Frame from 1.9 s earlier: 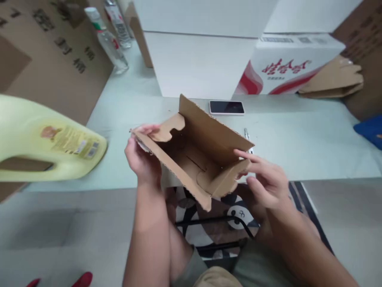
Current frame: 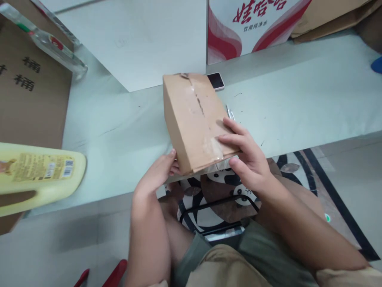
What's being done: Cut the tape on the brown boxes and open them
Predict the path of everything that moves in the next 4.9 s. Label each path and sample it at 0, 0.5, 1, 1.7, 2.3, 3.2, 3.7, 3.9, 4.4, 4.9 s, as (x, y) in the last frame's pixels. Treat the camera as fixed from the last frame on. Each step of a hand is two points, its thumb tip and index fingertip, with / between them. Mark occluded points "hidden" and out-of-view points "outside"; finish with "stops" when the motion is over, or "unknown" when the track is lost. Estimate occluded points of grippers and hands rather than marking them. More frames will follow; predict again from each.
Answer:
brown cardboard box: (194, 122) (177, 140) (234, 170) (244, 151) (261, 160) hidden hidden hidden hidden hidden
white utility knife: (230, 113) (230, 113) (230, 113) (230, 113) (253, 114) (351, 134) (343, 156) (338, 167) (333, 168) (334, 174)
left hand: (181, 149)/(182, 157) (164, 148)/(166, 138) (184, 165)/(183, 152) (201, 164)/(200, 145) (208, 159)/(205, 143) (261, 164)/(254, 148) (252, 158)/(248, 146) (254, 161)/(252, 149) (251, 158)/(247, 147) (254, 161)/(251, 149)
right hand: (225, 162)/(214, 141) (207, 173)/(195, 158) (240, 185)/(223, 168) (241, 142)/(236, 132) (260, 126)/(260, 119) outside unknown

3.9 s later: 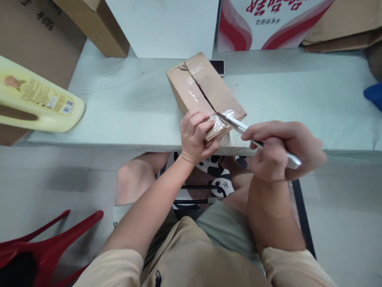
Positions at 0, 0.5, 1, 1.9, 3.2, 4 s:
brown cardboard box: (204, 94) (205, 95) (205, 95) (169, 112) (180, 109) (179, 108)
white utility knife: (258, 140) (256, 141) (252, 143) (280, 120) (231, 111) (231, 111)
left hand: (216, 137)/(214, 124) (217, 136)/(214, 124) (217, 138)/(214, 125) (166, 152)/(144, 133) (136, 131)/(150, 127) (145, 132)/(155, 130)
right hand: (264, 136)/(243, 143) (263, 141)/(244, 150) (256, 144)/(241, 156) (322, 123)/(287, 120) (201, 135)/(210, 121) (221, 118)/(217, 122)

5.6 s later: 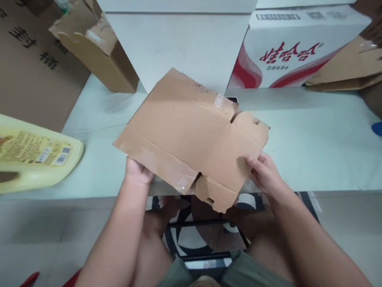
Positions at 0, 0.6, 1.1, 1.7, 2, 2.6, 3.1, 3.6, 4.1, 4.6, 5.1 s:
brown cardboard box: (194, 138) outside (350, 61) (350, 61) (350, 61) (350, 61) (350, 61) (350, 61) (350, 61) hidden hidden
brown cardboard box: (98, 52) (98, 52) (98, 52) (98, 52) (98, 52) (114, 71) (189, 159) (198, 156) (203, 153) (205, 152) (201, 152)
left hand: (127, 139)/(141, 129) (142, 139)/(141, 153) (145, 135)/(143, 151) (122, 144)/(122, 163) (96, 145)/(102, 168) (74, 144)/(83, 170) (85, 137)/(121, 128) (134, 139)/(169, 135) (165, 135)/(165, 129) (167, 138)/(166, 120) (168, 137)/(168, 122)
right hand: (248, 154)/(245, 158) (377, 177)/outside outside (234, 119)/(232, 119) (146, 102)/(140, 98) (120, 85)/(119, 90) (251, 175)/(241, 192) (247, 167)/(255, 147) (257, 174)/(247, 155) (248, 179)/(247, 153) unknown

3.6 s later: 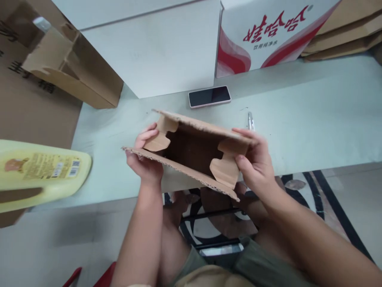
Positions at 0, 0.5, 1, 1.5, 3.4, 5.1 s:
brown cardboard box: (191, 151) (197, 148) (198, 147) (196, 148) (198, 138) (187, 137)
white utility knife: (251, 122) (251, 122) (251, 122) (251, 122) (251, 122) (261, 134)
left hand: (121, 146)/(157, 136) (152, 137)/(153, 131) (156, 139)/(151, 123) (156, 138)/(153, 124) (161, 138)/(161, 131) (153, 139)/(149, 120)
right hand: (235, 156)/(239, 135) (243, 161)/(233, 144) (235, 167)/(234, 142) unknown

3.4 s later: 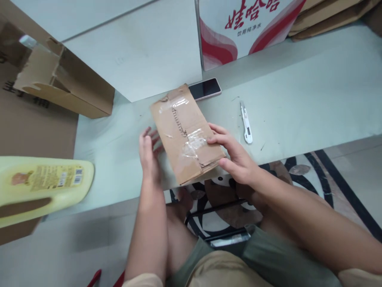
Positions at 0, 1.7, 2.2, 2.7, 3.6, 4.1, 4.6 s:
brown cardboard box: (186, 134) (177, 136) (177, 141) (178, 138) stops
white utility knife: (246, 123) (247, 120) (246, 145) (243, 152) (236, 167) (257, 137) (227, 138)
left hand: (153, 139)/(153, 132) (144, 141)/(139, 123) (175, 175)/(168, 146) (178, 174)/(187, 150) (180, 174)/(188, 150) (173, 173)/(176, 144) (177, 163)/(172, 133)
right hand: (218, 164)/(206, 145) (234, 147)/(239, 133) (249, 189)/(238, 161) unknown

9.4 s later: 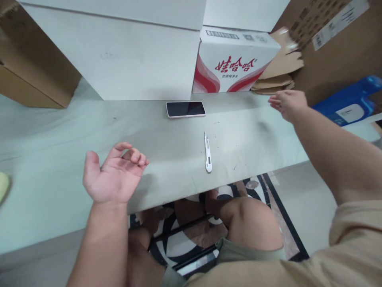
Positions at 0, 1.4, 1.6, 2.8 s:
brown cardboard box: (36, 68) outside (102, 137) (170, 164)
left hand: (86, 145)/(124, 148) outside/(8, 200) outside (125, 155)/(124, 140)
right hand: (279, 92)/(280, 93) (23, 88)/(14, 88) (129, 138)/(146, 151) (208, 182)/(205, 164)

